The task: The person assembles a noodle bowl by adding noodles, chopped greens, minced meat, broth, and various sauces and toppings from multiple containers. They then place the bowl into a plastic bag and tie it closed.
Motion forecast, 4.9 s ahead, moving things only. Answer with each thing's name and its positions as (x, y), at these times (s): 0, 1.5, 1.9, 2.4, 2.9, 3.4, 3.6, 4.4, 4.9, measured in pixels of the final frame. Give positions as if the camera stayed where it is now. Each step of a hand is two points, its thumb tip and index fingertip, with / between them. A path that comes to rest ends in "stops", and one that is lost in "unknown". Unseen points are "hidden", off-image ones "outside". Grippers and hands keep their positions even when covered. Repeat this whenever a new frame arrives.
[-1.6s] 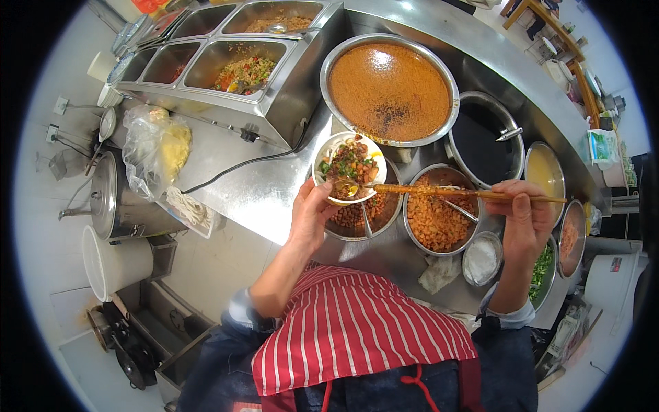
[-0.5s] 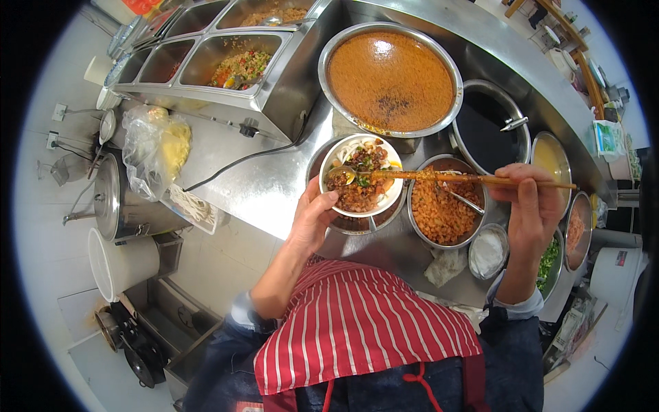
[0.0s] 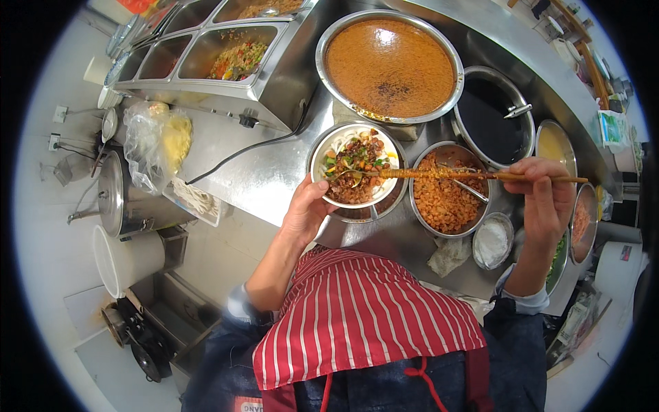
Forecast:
yellow paper noodle bowl: (356, 167) (271, 190) (203, 163) (165, 133) (152, 110) (150, 100) (149, 100) (182, 154) (347, 265)
long wooden-handled sauce ladle: (455, 175) (446, 122) stops
metal serving spoon: (237, 72) (237, 72) (230, 73) (232, 70) (233, 67) (228, 36) (176, 50) (229, 71) hidden
left hand: (325, 182)/(332, 167) (260, 210)/(276, 193) (204, 185)/(216, 169) (166, 156)/(185, 146) (156, 134)/(175, 129) (160, 115)/(177, 115) (159, 113)/(177, 115) (174, 167)/(194, 159) (307, 253)/(324, 237)
right hand: (544, 176)/(528, 170) (442, 152)/(443, 142) (265, 69)/(267, 63) (262, 62)/(263, 62) (255, 67)/(258, 68) (262, 35)/(269, 37) (213, 43)/(218, 42) (262, 127)/(270, 106) (434, 257)/(444, 247)

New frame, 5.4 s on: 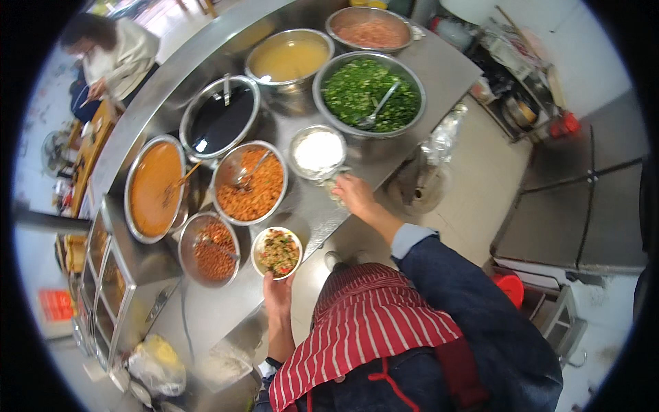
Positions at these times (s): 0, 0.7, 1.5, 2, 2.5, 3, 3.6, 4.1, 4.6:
yellow paper noodle bowl: (277, 253) (284, 236) stops
clear plastic bag: hidden hidden (427, 188) (381, 252) (346, 373) (344, 375) (374, 328) (377, 324) (362, 319)
left hand: (266, 272)/(272, 261) (315, 294)/(327, 299) (402, 250)/(387, 248) (365, 265)/(366, 263) (295, 366)/(295, 356) (286, 373)/(294, 365) (330, 346)/(326, 343) (381, 329)/(379, 333) (331, 352)/(327, 358)
right hand: (335, 191)/(339, 186) (436, 170)/(442, 168) (431, 191)/(427, 184) (400, 244)/(400, 237) (363, 340)/(338, 321) (339, 354)/(330, 355) (375, 307)/(375, 303) (388, 329)/(393, 322) (388, 258)/(391, 260)

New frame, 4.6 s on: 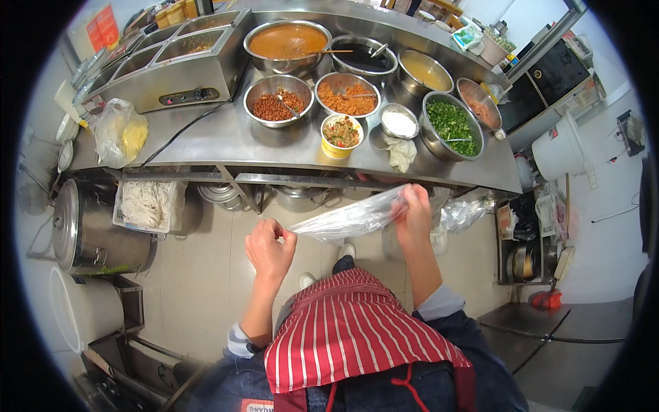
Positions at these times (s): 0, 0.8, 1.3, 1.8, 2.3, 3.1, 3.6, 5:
yellow paper noodle bowl: (341, 136) (341, 136) (357, 153) (384, 151) (336, 149) (330, 120) (348, 78) outside
clear plastic bag: (348, 219) (311, 197) (306, 167) (338, 174) (320, 165) (329, 128) (348, 79) outside
left hand: (287, 234)/(280, 234) (284, 174)/(286, 172) (281, 143)/(284, 145) (308, 157)/(306, 159) (301, 152)/(299, 159) (337, 133)/(333, 124) (263, 159)/(264, 164) (245, 208)/(246, 211)
right hand: (407, 187)/(407, 192) (359, 157)/(361, 153) (378, 164)/(374, 154) (408, 166)/(400, 155) (359, 151)/(358, 148) (337, 124)/(336, 127) (373, 50)/(363, 53) (433, 203)/(438, 194)

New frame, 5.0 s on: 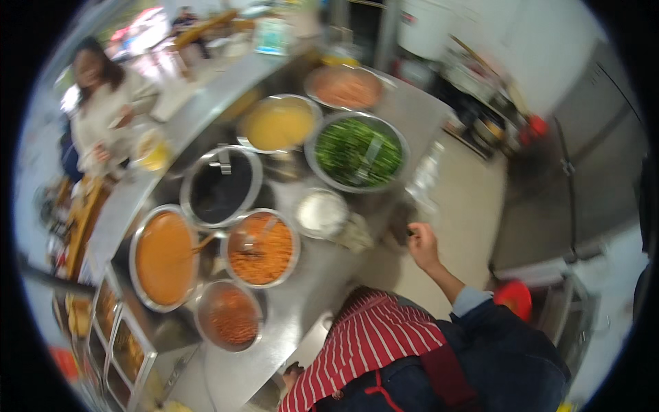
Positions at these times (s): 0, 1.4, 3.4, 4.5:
bundle of clear plastic bags: (425, 177) (437, 164) (426, 185) (433, 177)
left hand: (297, 365)/(299, 364) (430, 173)/(422, 165) (412, 215)/(409, 214) (434, 161)/(430, 160)
right hand: (416, 236)/(413, 226) (492, 268)/(490, 267) (436, 188)/(430, 179) (443, 158)/(440, 156)

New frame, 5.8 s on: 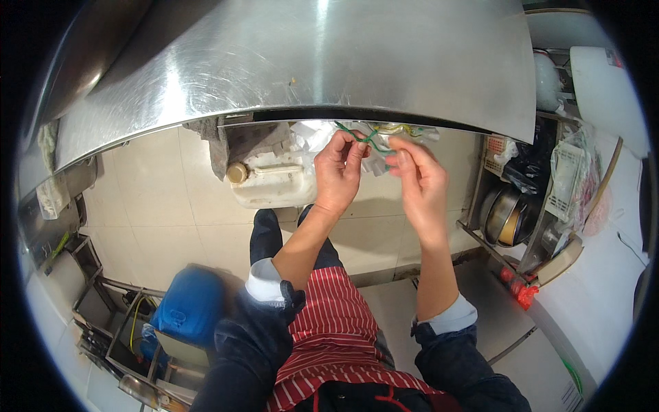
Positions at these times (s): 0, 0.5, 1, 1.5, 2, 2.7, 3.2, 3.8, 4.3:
green twist tie: (366, 139) (365, 148) (418, 143) (374, 174) (344, 139) (346, 134) (365, 152) (363, 128) (366, 125)
left hand: (365, 145)/(364, 144) (352, 165)/(354, 163) (385, 142)/(389, 135) (385, 154)/(391, 142) (352, 138)/(353, 131) (345, 139)/(351, 137) (362, 147)/(365, 141) (368, 141)/(368, 143) (369, 142)/(367, 145)
right hand: (395, 152)/(389, 143) (391, 139)/(389, 131) (428, 145)/(430, 141) (386, 159)/(382, 152) (382, 142)/(373, 127) (375, 133)/(371, 126) (379, 151)/(376, 142) (383, 144)/(381, 139) (384, 149)/(380, 139)

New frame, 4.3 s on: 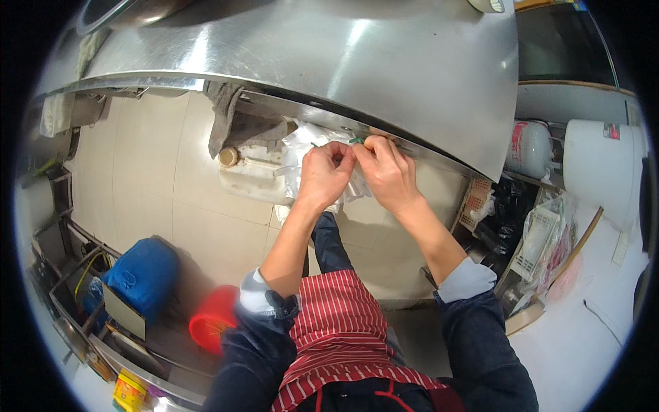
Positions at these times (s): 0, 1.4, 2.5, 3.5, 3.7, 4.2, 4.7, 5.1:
green twist tie: (354, 142) (364, 146) (333, 157) (337, 146) (353, 151) (349, 154) (352, 145) (347, 146)
left hand: (352, 153)/(349, 156) (345, 139)/(340, 137) (350, 153)/(352, 144) (328, 165)/(329, 129) (341, 161)/(350, 123) (337, 156)/(348, 141) (348, 142)/(347, 140) (345, 141)/(346, 141)
right hand: (363, 161)/(361, 150) (388, 161)/(385, 155) (373, 166)/(368, 159) (353, 151)/(353, 141) (356, 154)/(354, 144) (357, 155)/(353, 148) (359, 148)/(356, 140) (354, 151)/(359, 144)

